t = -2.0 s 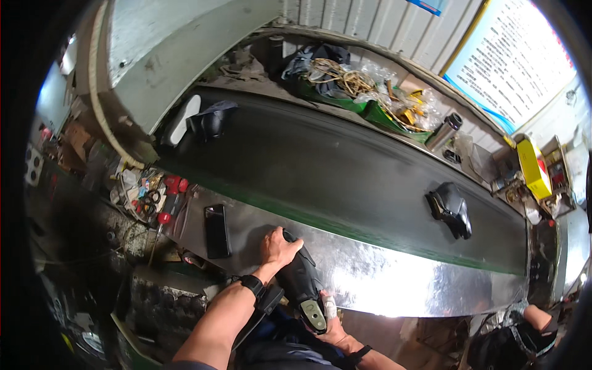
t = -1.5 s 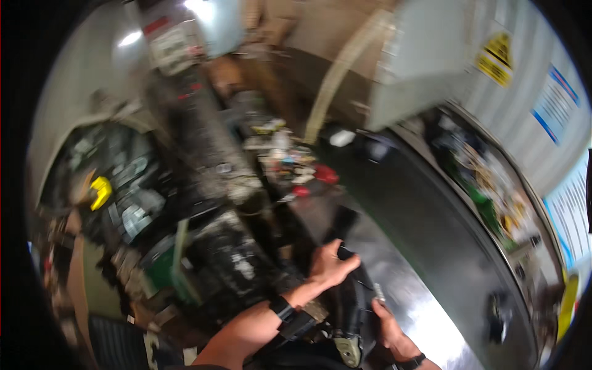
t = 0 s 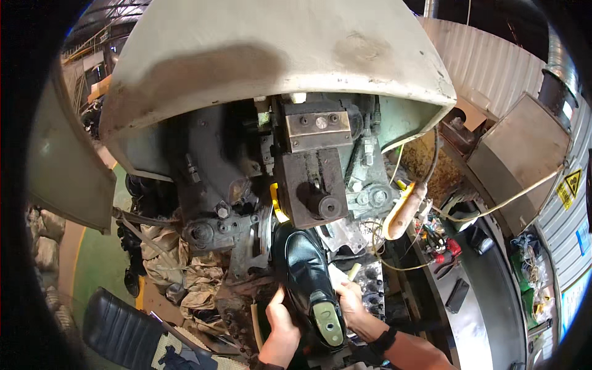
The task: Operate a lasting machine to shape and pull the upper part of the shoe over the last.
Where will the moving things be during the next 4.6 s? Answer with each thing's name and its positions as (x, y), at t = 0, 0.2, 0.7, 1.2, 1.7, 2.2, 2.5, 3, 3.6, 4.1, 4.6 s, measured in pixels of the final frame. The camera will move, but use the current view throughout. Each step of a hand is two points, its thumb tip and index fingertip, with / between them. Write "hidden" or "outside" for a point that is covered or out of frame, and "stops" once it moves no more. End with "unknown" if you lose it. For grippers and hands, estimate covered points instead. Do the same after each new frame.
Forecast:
black leather shoe upper: (480, 239) (480, 239) (480, 239) (480, 239) (480, 239) (480, 239) (480, 239) (480, 239) (498, 268) (493, 343) (491, 354)
green shoe last with white insole: (465, 219) (465, 219) (465, 219) (465, 219) (465, 219) (465, 219) (465, 219) (465, 219) (465, 219) (474, 239) (508, 298)
left hand: (282, 282)/(295, 277) (279, 282)/(290, 280) (268, 289)/(278, 287) (232, 360)/(233, 361) (245, 355)/(244, 352) (376, 351)/(378, 339) (453, 360)/(458, 347) (463, 312)/(463, 301) (496, 285)/(491, 281) (456, 251)/(459, 230) (479, 314)/(491, 307)
right hand: (328, 281)/(323, 277) (326, 273)/(321, 268) (341, 276)/(335, 274) (366, 293)/(370, 289) (388, 316)/(389, 312) (415, 321)/(398, 321) (427, 340)/(418, 332) outside/(457, 368) (485, 354)/(481, 359) (482, 362)/outside outside

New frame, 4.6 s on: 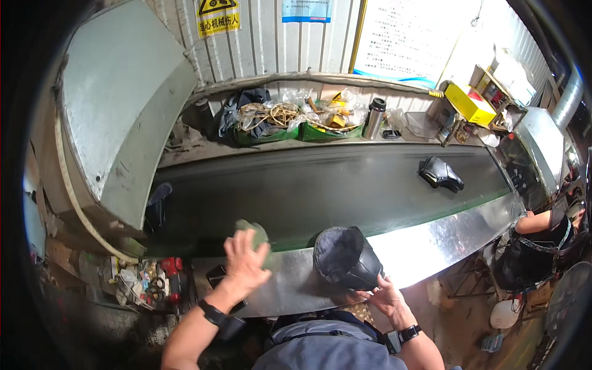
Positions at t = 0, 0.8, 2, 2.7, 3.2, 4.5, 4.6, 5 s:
black leather shoe upper: (347, 259) (319, 279) (313, 313) outside hidden hidden hidden hidden
green shoe last with white insole: (253, 240) hidden (346, 341) outside hidden hidden hidden hidden
left hand: (265, 271)/(264, 249) (296, 249)/(294, 253) (289, 280)/(279, 287) unknown
right hand: (379, 274)/(376, 269) (339, 322)/(349, 303) (342, 314)/(337, 292) outside outside outside stops

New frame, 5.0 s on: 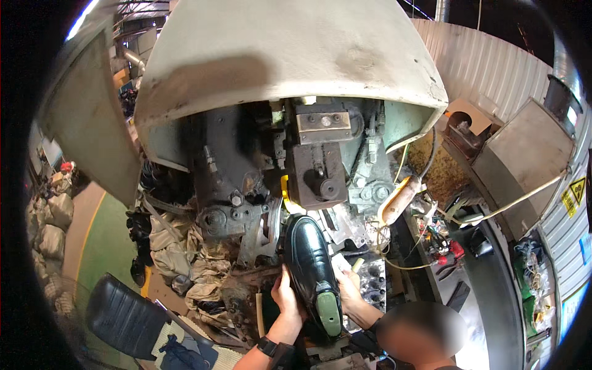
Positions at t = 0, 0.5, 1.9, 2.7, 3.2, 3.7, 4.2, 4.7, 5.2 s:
black shoe on green last: hidden hidden hidden (300, 335) outside outside (494, 361) hidden hidden
black leather shoe upper: (479, 242) (479, 242) (479, 242) (479, 242) (479, 242) (479, 242) (479, 242) (479, 242) (497, 268)
left hand: (284, 266)/(294, 267) (285, 270)/(294, 273) (261, 350)/(260, 349) (311, 340)/(303, 318) (200, 348)/(204, 336) (390, 344)/(381, 304) (449, 336)/(444, 338) (443, 329)/(434, 330) (492, 284)/(489, 277)
right hand: (332, 263)/(329, 263) (333, 265)/(333, 263) (379, 323)/(377, 326) (396, 305)/(396, 301) (372, 356)/(376, 330) outside/(423, 355) (491, 367)/(489, 364) (474, 369)/(474, 368) outside

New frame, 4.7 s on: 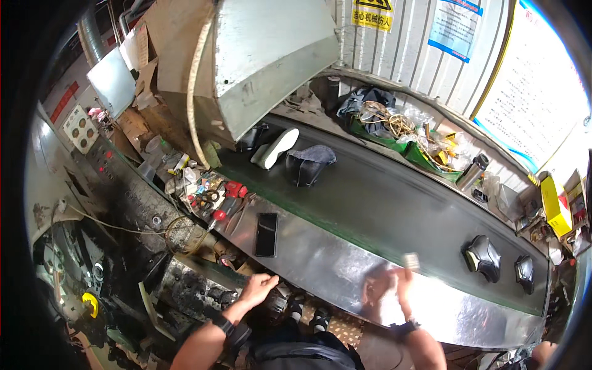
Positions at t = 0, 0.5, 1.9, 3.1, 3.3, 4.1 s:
black leather shoe upper: (309, 165) (313, 164) (378, 276) (340, 295) (338, 293) (256, 297)
green shoe last with white insole: (277, 149) (277, 149) (332, 234) (344, 316) (345, 327) (280, 350)
left hand: (279, 278)/(275, 282) (318, 181)/(306, 178) (327, 273)/(339, 268) (349, 265)/(328, 251) (348, 265)/(328, 253) (189, 268)/(191, 269)
right hand: (396, 275)/(396, 271) (358, 308)/(369, 295) (400, 300)/(393, 293) (337, 335)/(364, 309) (338, 337)/(360, 308) (255, 297)/(258, 286)

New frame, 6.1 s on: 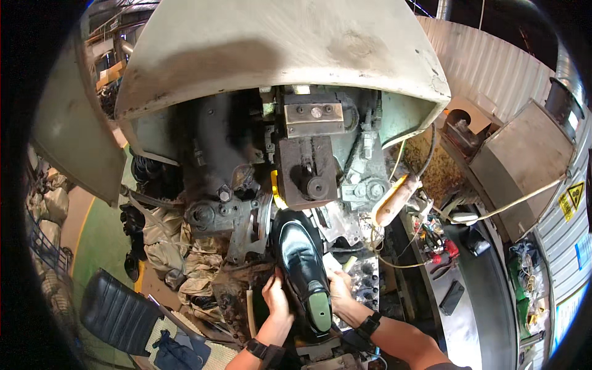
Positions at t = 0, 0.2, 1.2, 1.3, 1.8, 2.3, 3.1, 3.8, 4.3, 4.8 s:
black leather shoe upper: hidden hidden hidden hidden hidden (285, 331) (289, 363) (445, 365) (469, 364) outside
green shoe last with white insole: hidden hidden hidden hidden hidden hidden outside (493, 341) (512, 335) hidden
left hand: (276, 271)/(286, 270) (276, 269)/(285, 268) (212, 308)/(205, 302) (220, 318)/(221, 322) (230, 323)/(225, 319) (294, 339)/(290, 322) (274, 357)/(258, 332) outside outside outside/(426, 361)
right hand: (322, 266)/(322, 266) (322, 262)/(317, 260) (385, 285)/(389, 282) (378, 285)/(391, 282) (374, 285)/(383, 281) (402, 300)/(408, 295) outside/(351, 353) (476, 340)/(458, 333) (493, 340)/(479, 332) outside/(507, 368)

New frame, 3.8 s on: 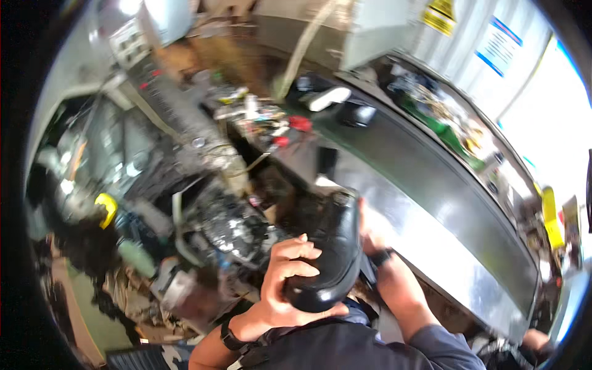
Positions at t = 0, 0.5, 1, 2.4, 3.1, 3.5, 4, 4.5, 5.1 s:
black leather shoe upper: (326, 252) (383, 235) (474, 227) hidden (499, 247) stops
green shoe last with white insole: (343, 198) (405, 180) hidden hidden hidden hidden hidden hidden hidden
black leather shoe upper: (132, 231) (132, 231) (132, 231) (116, 227) (287, 247) (456, 206) (482, 209) stops
green shoe last with white insole: (138, 259) (138, 259) (138, 259) (140, 237) (337, 276) (422, 236) (468, 206) stops
black leather shoe upper: (356, 114) (356, 114) (356, 114) (356, 114) (356, 114) (356, 114) (356, 114) (382, 150) (389, 227)
green shoe last with white insole: (328, 98) (328, 98) (328, 98) (328, 98) (328, 98) (328, 98) (328, 98) (328, 98) (346, 121)
left hand: (339, 309)/(309, 266) (410, 267)/(408, 239) (334, 262)/(330, 251) (123, 257)/(116, 253) (263, 218)/(263, 212) (310, 234)/(310, 234) (363, 171)/(358, 165) (404, 152)/(400, 150) (335, 136)/(336, 113)
right hand: (358, 202)/(335, 204) (409, 189)/(384, 188) (482, 215)/(477, 210) (152, 262)/(143, 222) (334, 288)/(353, 250) (461, 212)/(463, 216) (370, 247)/(374, 235) (414, 234)/(413, 236) (404, 250)/(405, 256)

